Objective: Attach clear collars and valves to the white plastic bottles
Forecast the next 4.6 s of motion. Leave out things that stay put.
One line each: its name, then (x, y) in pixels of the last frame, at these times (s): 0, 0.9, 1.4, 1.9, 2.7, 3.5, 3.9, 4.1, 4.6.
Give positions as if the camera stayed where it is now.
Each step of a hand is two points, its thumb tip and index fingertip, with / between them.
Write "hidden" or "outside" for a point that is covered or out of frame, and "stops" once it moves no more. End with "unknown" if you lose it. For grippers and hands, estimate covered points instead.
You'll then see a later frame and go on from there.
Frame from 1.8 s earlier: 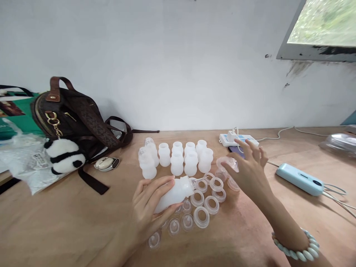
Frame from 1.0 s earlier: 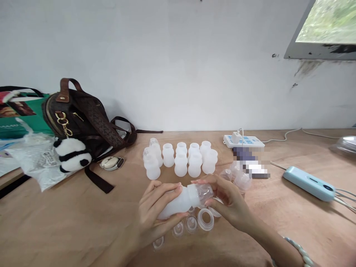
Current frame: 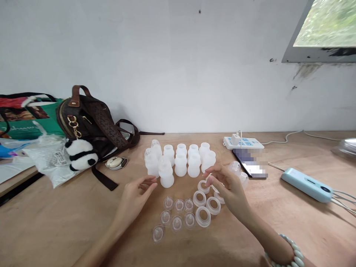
white plastic bottle: (166, 174) (168, 163) stops
clear dome cap: (165, 162) (167, 154) stops
clear collar ring: (199, 198) (199, 198) (200, 199) (200, 198) (198, 189) (192, 191) (191, 197) stops
clear nipple valve: (169, 202) (169, 202) (169, 203) (167, 197) (185, 184) (196, 189) (195, 197) stops
left hand: (159, 184)/(159, 179) (164, 182)/(172, 177) (169, 203)/(177, 199) (167, 196)/(172, 195) (191, 188)/(188, 180) (195, 200)/(196, 183) (200, 210)/(197, 191) (199, 211)/(195, 191) (198, 210)/(188, 185)
right hand: (208, 175)/(206, 175) (207, 176)/(206, 183) (197, 202)/(196, 198) (203, 197)/(195, 193) (202, 196)/(197, 180) (199, 191)/(202, 200) (196, 192)/(204, 207) (198, 191)/(208, 207) (194, 201)/(195, 186)

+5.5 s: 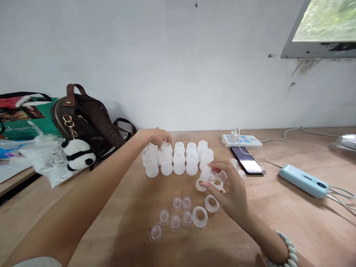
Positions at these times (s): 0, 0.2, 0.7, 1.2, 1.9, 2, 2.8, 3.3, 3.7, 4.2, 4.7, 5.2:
white plastic bottle: (166, 145) (166, 143) (172, 175) (176, 181) (174, 189) (176, 187) (179, 185) (181, 188) (179, 188) (176, 184) (174, 181) (173, 189)
clear dome cap: hidden hidden hidden hidden hidden hidden hidden hidden hidden hidden (222, 165) (205, 179)
clear collar ring: (206, 174) (207, 173) (209, 171) (200, 179) (193, 185) (195, 184) (198, 183) (199, 186) (198, 184) (195, 179) (192, 175) (194, 184)
clear nipple valve: (213, 177) (215, 175) (217, 173) (208, 180) (201, 185) (203, 184) (204, 182) (205, 186) (205, 183) (202, 178) (199, 173) (201, 181)
left hand: (162, 149)/(170, 146) (161, 143)/(167, 138) (170, 180)/(174, 173) (178, 192)/(179, 179) (169, 180)/(174, 186) (173, 189)/(175, 181) (176, 193)/(176, 177) (178, 196)/(179, 181) (177, 194)/(177, 182) (174, 191)/(173, 177) (172, 188)/(169, 174) (172, 194)/(171, 180)
right hand: (204, 179)/(209, 167) (206, 178)/(212, 167) (208, 176)/(214, 165) (201, 182)/(201, 170) (198, 190)/(192, 177) (198, 186)/(194, 176) (200, 177)/(198, 180) (200, 176)/(201, 192) (196, 189)/(197, 181) (210, 169)/(207, 166) (227, 161)/(226, 163) (208, 182)/(208, 174)

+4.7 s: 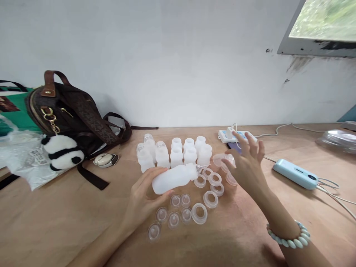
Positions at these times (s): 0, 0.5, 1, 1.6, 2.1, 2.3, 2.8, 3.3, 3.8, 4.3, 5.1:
white plastic bottle: (162, 158) (162, 158) (162, 158) (162, 158) (162, 158) (162, 158) (162, 146) stops
white plastic bottle: (172, 179) (172, 187) (174, 188) (163, 175) (161, 177) (161, 178) (162, 163) (162, 159) stops
clear dome cap: (161, 147) (161, 147) (161, 147) (161, 147) (161, 147) (161, 147) (161, 140) stops
clear dome cap: (221, 160) (206, 176) (206, 177) (164, 162) (160, 166) (161, 166) (161, 153) stops
clear collar ring: (192, 171) (194, 181) (195, 182) (164, 167) (161, 172) (162, 172) (162, 157) stops
clear collar ring: (199, 214) (199, 214) (199, 214) (199, 214) (199, 214) (199, 214) (199, 214) (199, 214) (200, 214) (198, 180) (188, 186)
clear nipple valve: (199, 169) (201, 178) (203, 179) (164, 162) (160, 166) (161, 166) (162, 152) hidden hidden hidden hidden
clear nipple valve: (175, 200) (175, 200) (175, 200) (175, 200) (175, 200) (175, 200) (175, 200) (175, 200) (172, 204) (181, 178) (192, 184)
left hand: (170, 186)/(167, 172) (171, 193)/(169, 178) (180, 200)/(176, 180) (168, 186)/(163, 182) (150, 188)/(152, 188) (147, 202)/(165, 196) (155, 184)/(166, 178) (162, 187)/(172, 186) (171, 208)/(179, 205) (188, 183)/(183, 175) (193, 194)/(194, 181)
right hand: (226, 156)/(225, 158) (210, 179)/(208, 170) (206, 183)/(209, 175) (205, 177)/(202, 172) (207, 176)/(202, 175) (208, 174)/(203, 175) (210, 171)/(205, 173) (204, 176)/(201, 180) (202, 226)/(203, 210) (198, 187)/(198, 173) (194, 186)/(201, 195)

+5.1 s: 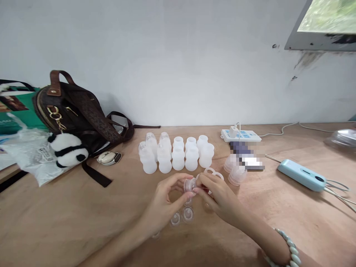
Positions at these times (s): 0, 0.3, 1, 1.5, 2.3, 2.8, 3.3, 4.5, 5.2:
white plastic bottle: (178, 159) (178, 159) (178, 159) (179, 156) (173, 177) (174, 181) (175, 188) (180, 190) (176, 187)
clear collar ring: (190, 185) (189, 192) (185, 187) (205, 176) (207, 175) (201, 176) (195, 183) (201, 188) (196, 184)
clear nipple valve: (194, 183) (195, 189) (194, 188) (212, 178) (214, 175) (207, 175) (203, 183) (206, 186) (204, 184)
left hand: (194, 193)/(195, 180) (198, 204)/(197, 184) (192, 199)/(182, 178) (175, 164)/(186, 153) (177, 181)/(175, 169) (176, 189)/(178, 170) (173, 182)/(172, 182) (181, 197)/(181, 184) (179, 189)/(175, 182)
right hand: (196, 186)/(203, 195) (195, 188)/(206, 201) (190, 199)/(194, 184) (204, 180)/(203, 168) (205, 178)/(204, 167) (201, 181)/(197, 168) (198, 189)/(192, 177) (199, 177)/(194, 178) (196, 188)/(194, 181)

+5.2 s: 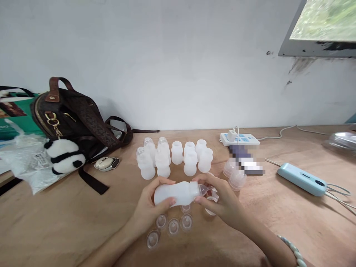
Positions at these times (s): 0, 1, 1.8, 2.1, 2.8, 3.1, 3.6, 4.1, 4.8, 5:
white plastic bottle: (175, 194) (173, 185) (174, 190) (175, 199) (176, 206) (178, 205) (178, 201) (174, 186) (174, 185) (174, 180)
clear dome cap: hidden (226, 177) (214, 174) (209, 186) (207, 201) (210, 200) (209, 196) (189, 176) (173, 172) (173, 168)
clear collar ring: (195, 191) (184, 177) (190, 182) (197, 191) (196, 201) (199, 200) (197, 196) (184, 181) (173, 179) (173, 174)
clear nipple valve: (203, 190) (191, 173) (198, 178) (205, 188) (205, 201) (207, 200) (206, 197) (189, 176) (173, 172) (173, 168)
left hand: (177, 196)/(173, 188) (176, 193)/(176, 177) (177, 198)/(179, 179) (180, 210)/(185, 185) (184, 219)/(190, 194) (187, 220)/(191, 195) (185, 213)/(188, 192) (179, 196)/(178, 184) (157, 196)/(169, 197) (164, 200)/(182, 197)
right hand: (194, 195)/(193, 187) (215, 169)/(213, 167) (220, 168)/(218, 167) (209, 184)/(207, 185) (191, 212)/(188, 196) (196, 208)/(196, 193) (196, 205)/(200, 186) (194, 203)/(205, 177) (216, 173)/(215, 171) (217, 172)/(216, 174)

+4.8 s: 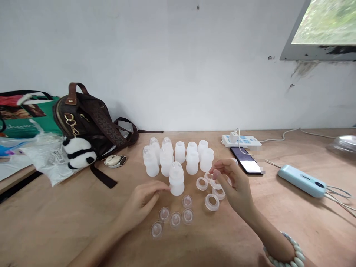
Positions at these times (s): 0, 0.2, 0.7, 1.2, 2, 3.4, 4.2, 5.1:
white plastic bottle: (177, 181) (177, 177) (180, 162) stops
white plastic bottle: (180, 152) (180, 152) (180, 152) (180, 152) (180, 152) (180, 152) (183, 113) (184, 184)
clear dome cap: (176, 169) (176, 166) (180, 152) stops
clear collar ring: (176, 175) (176, 171) (180, 157) stops
clear collar ring: (202, 184) (202, 184) (202, 184) (202, 184) (189, 195) (193, 186) (198, 183) (201, 176)
clear nipple valve: (176, 169) (176, 165) (180, 152) hidden hidden hidden hidden hidden
clear nipple valve: (187, 201) (187, 201) (187, 201) (188, 200) (188, 197) (196, 184) (201, 182) (206, 174)
left hand: (161, 190)/(172, 192) (167, 194)/(184, 192) (176, 179)/(186, 179) (188, 207)/(195, 198) (191, 212)/(193, 187) (174, 166)/(176, 166) (178, 107)/(177, 101) (190, 195)/(192, 176)
right hand: (215, 170)/(214, 169) (216, 169)/(215, 171) (216, 171)/(214, 173) (215, 174)/(213, 178) (187, 206)/(189, 192) (200, 179)/(200, 185) (205, 177)/(205, 183) (210, 170)/(210, 174)

